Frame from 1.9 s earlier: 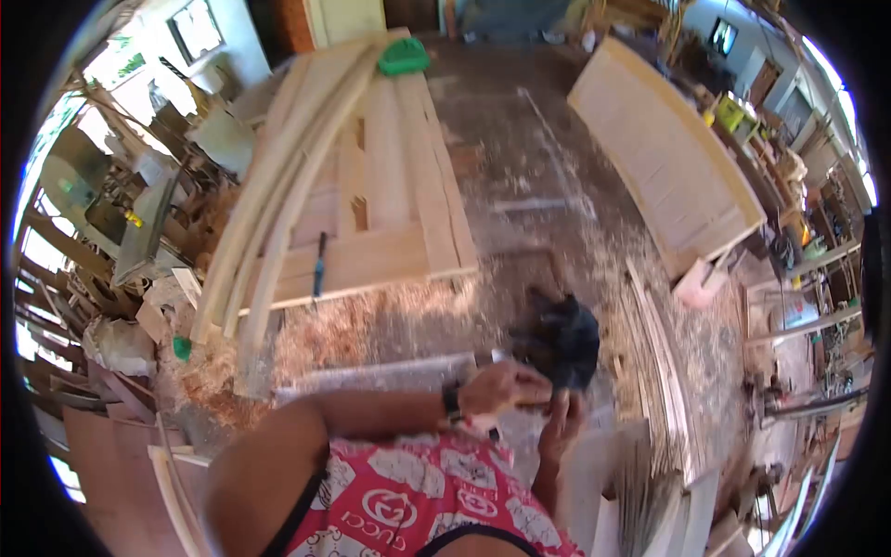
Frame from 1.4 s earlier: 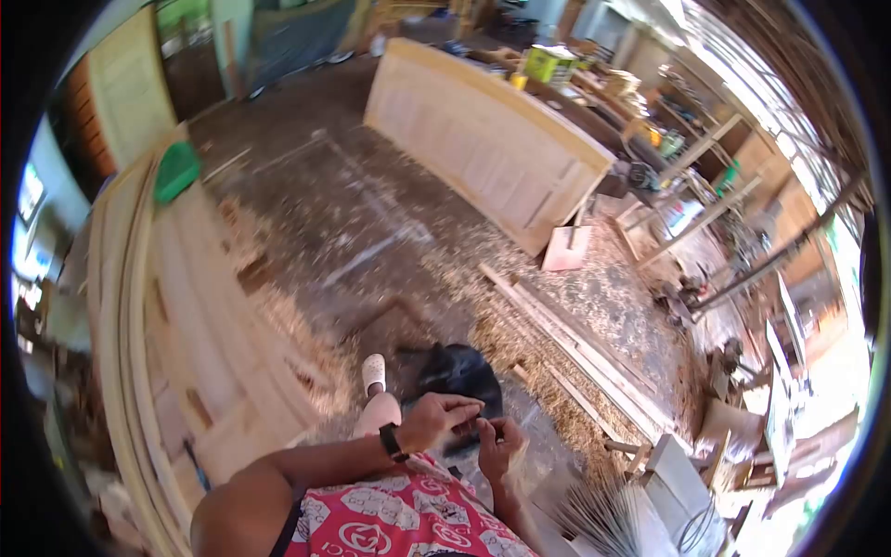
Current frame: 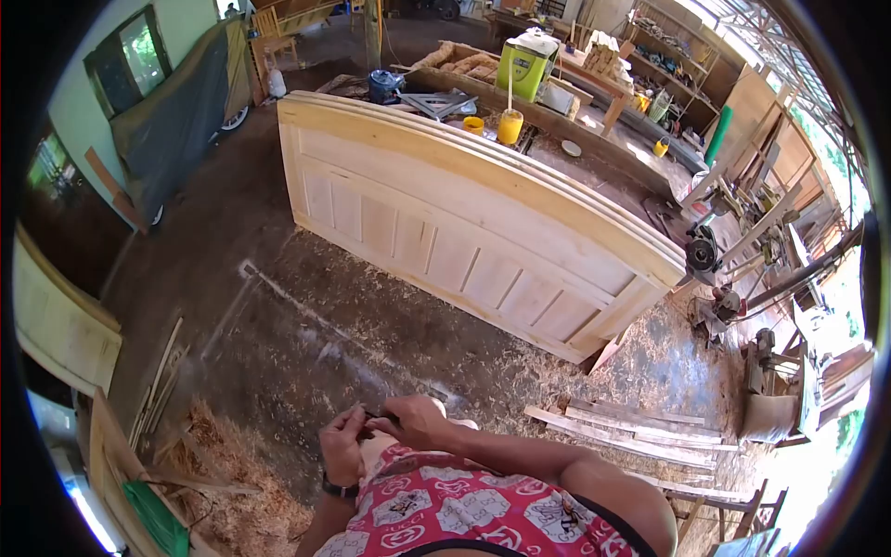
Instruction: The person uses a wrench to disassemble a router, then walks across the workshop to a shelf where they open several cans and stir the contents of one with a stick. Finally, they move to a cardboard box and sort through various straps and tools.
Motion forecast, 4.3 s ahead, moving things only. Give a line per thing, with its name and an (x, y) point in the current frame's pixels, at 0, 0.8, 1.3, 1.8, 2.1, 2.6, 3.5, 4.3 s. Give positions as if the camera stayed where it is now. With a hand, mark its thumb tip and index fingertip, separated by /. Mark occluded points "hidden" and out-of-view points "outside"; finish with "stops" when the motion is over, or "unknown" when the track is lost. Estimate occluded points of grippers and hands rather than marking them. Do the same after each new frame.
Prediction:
small dark metal tool piece: (370, 415) (282, 206) (258, 142) (218, 140) (202, 118) (216, 96) (257, 43) (277, 19)
left hand: (357, 412)/(364, 408) (277, 201)/(280, 203) (255, 137)/(257, 140) (210, 133)/(217, 138) (196, 112)/(202, 116) (212, 94)/(217, 96) (254, 42)/(258, 43) (275, 18)/(277, 20)
right hand: (372, 426)/(390, 418) (276, 208)/(289, 213) (256, 141)/(262, 149) (220, 143)/(225, 148) (203, 120)/(204, 127) (216, 96)/(218, 101) (255, 45)/(254, 46) (278, 20)/(277, 20)

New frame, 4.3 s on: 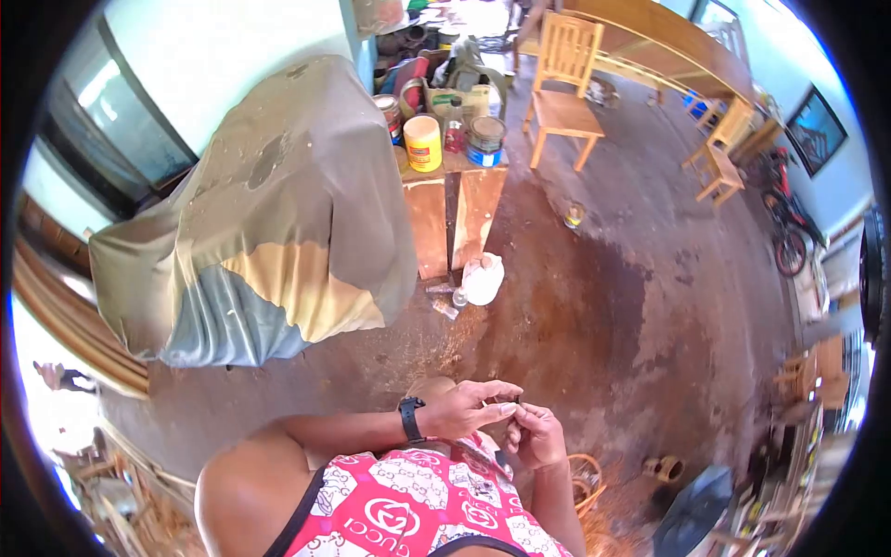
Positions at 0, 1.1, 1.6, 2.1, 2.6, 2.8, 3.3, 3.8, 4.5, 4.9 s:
small dark metal tool piece: (517, 404) (554, 177) (592, 144) (579, 138) (543, 107) (534, 105) (532, 104) (530, 102) (520, 68) (512, 52)
left hand: (508, 408)/(517, 394) (516, 166)/(507, 168) (381, 180)/(383, 189) (376, 209)/(365, 206) (396, 168)/(372, 157) (401, 161)/(374, 150) (391, 157)/(369, 148) (393, 167)/(373, 160) (540, 161)/(537, 168) (513, 52)/(507, 57)
right hand: (519, 406)/(510, 416) (555, 180)/(560, 188) (593, 146)/(598, 152) (580, 138)/(583, 144) (544, 106)/(545, 110) (536, 106)/(538, 109) (531, 103)/(535, 107) (530, 101)/(533, 104) (521, 67)/(523, 69) (514, 50)/(512, 53)

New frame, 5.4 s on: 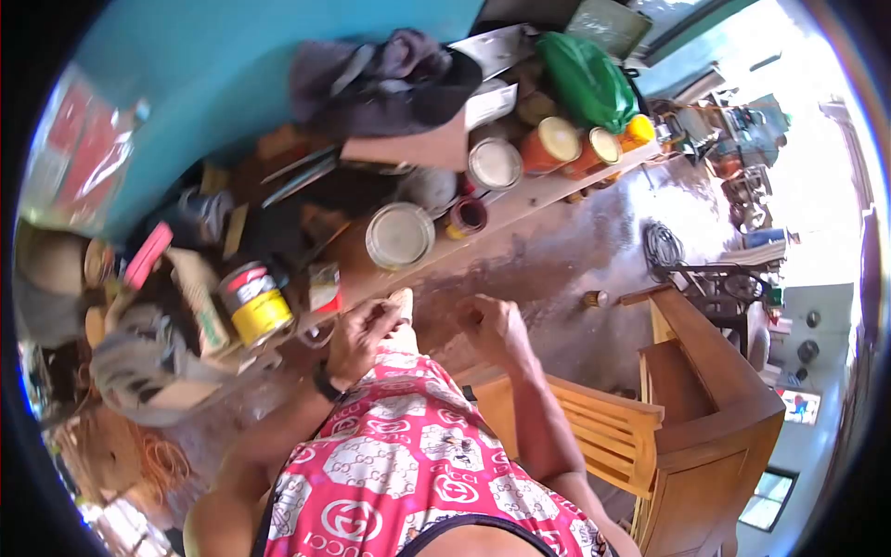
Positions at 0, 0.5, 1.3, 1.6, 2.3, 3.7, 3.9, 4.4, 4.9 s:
small dark metal tool piece: (393, 320) (405, 214) (382, 196) (379, 198) (369, 198) hidden hidden hidden hidden
gold tin can with round opening: hidden (543, 105) (533, 111) (529, 117) (550, 89) (583, 164) (583, 169) (575, 185) (573, 186)
small round tin lid: hidden (546, 100) (533, 107) (529, 113) (555, 77) (559, 137) (552, 144) (546, 148) (546, 148)
left hand: (393, 311)/(398, 312) (425, 208)/(418, 205) (393, 197)/(389, 200) (389, 199)/(382, 201) (384, 201)/(375, 205) (570, 127)/(561, 130) (563, 134)/(553, 133) (589, 140)/(570, 136) (589, 164)/(567, 151)
right hand: (461, 314)/(465, 308) (582, 107)/(577, 108) (546, 99)/(547, 86) (543, 103)/(538, 93) (570, 69)/(553, 67) (617, 155)/(599, 143) (617, 161)/(599, 148) (611, 176)/(590, 164) (605, 177)/(585, 164)

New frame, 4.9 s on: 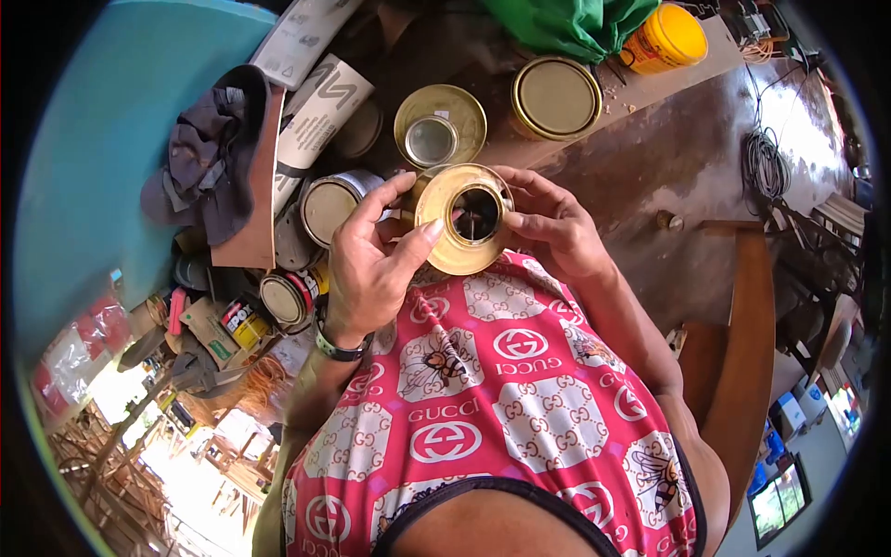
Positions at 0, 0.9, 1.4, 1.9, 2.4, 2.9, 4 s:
gold tin can with round opening: (464, 219) (468, 222) (462, 220) (416, 268) (303, 284) (247, 332) (256, 351)
left hand: (431, 226)/(417, 180) (457, 244)/(429, 188) (435, 237)/(420, 187) (369, 245)/(399, 212) (267, 263)/(289, 229) (216, 318)/(231, 283) (242, 326)/(266, 301)
right hand: (509, 212)/(490, 170) (514, 231)/(520, 227) (515, 223)/(510, 210) (506, 247)/(493, 235) (465, 250)/(444, 241) (447, 269)/(425, 262) (293, 346)/(303, 329)

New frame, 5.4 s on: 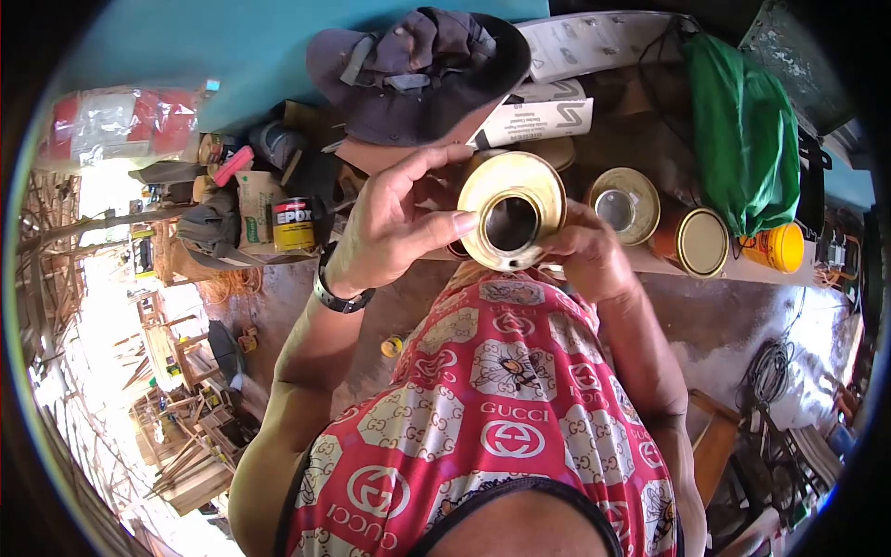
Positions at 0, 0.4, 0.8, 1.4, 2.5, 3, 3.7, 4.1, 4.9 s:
gold tin can with round opening: (511, 210) (581, 241) (562, 149) (558, 151) (524, 210) (418, 161) (413, 182) (418, 188) (303, 235)
teal router bit: hidden hidden hidden hidden (675, 220) (595, 256) (574, 254) (569, 258) (570, 262)
left hand: (470, 214)/(471, 157) (538, 232)/(555, 214) (516, 172)/(534, 147) (527, 188)/(521, 153) (473, 177)/(490, 169) (359, 124)/(385, 124) (383, 178)/(381, 129) (389, 187)/(387, 136) (283, 196)/(329, 170)
right hand: (550, 238)/(517, 203) (602, 211)/(572, 183) (660, 155)/(643, 130) (578, 169)/(581, 149) (671, 236)/(674, 225) (599, 267)/(600, 263) (578, 267)/(579, 261) stops

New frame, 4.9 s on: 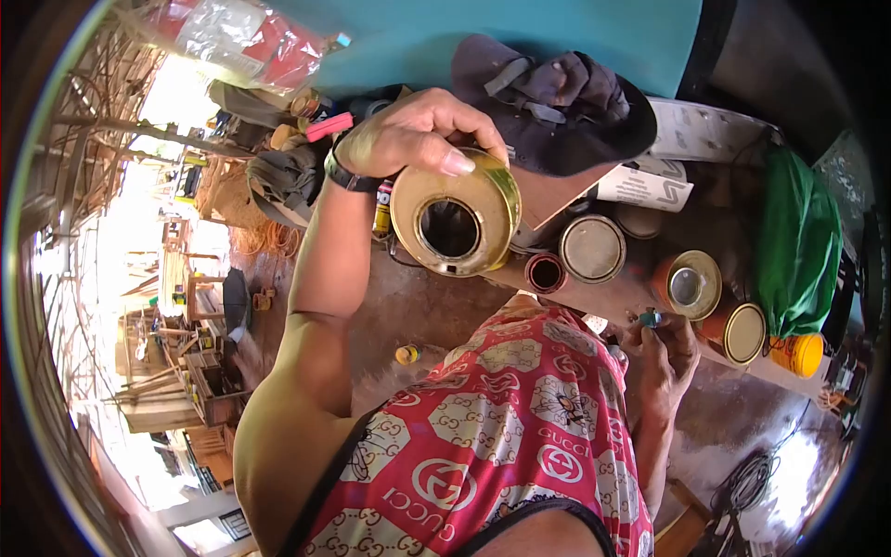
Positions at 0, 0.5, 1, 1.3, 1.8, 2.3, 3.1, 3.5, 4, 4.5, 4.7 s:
gold tin can with round opening: (454, 213) (381, 156) (395, 150) (440, 141) (528, 72) (511, 46) (445, 22) (418, 27) (623, 217) (591, 273) (588, 277)
teal router bit: (647, 319) (647, 317) (645, 322) (641, 323) (620, 317) (619, 311) (620, 306) (612, 304) (642, 267) hidden hidden
left hand: (458, 168)/(494, 164) (400, 108)/(437, 136) (423, 103)/(427, 125) (432, 87)/(448, 101) (476, 88)/(491, 78) (466, 77)/(473, 59) (445, 77)/(433, 53) (424, 82)/(407, 56) (594, 254)/(598, 219) (562, 293)/(572, 261) (547, 281)/(564, 257)
right hand: (649, 328)/(652, 322) (647, 327)/(651, 321) (644, 331)/(648, 326) (640, 332)/(644, 327) (621, 330)/(624, 326) (620, 326)/(622, 320) (618, 319)/(620, 312) (614, 315)/(614, 308) (650, 291)/(665, 263) (612, 301)/(619, 278) (642, 325)/(652, 307)

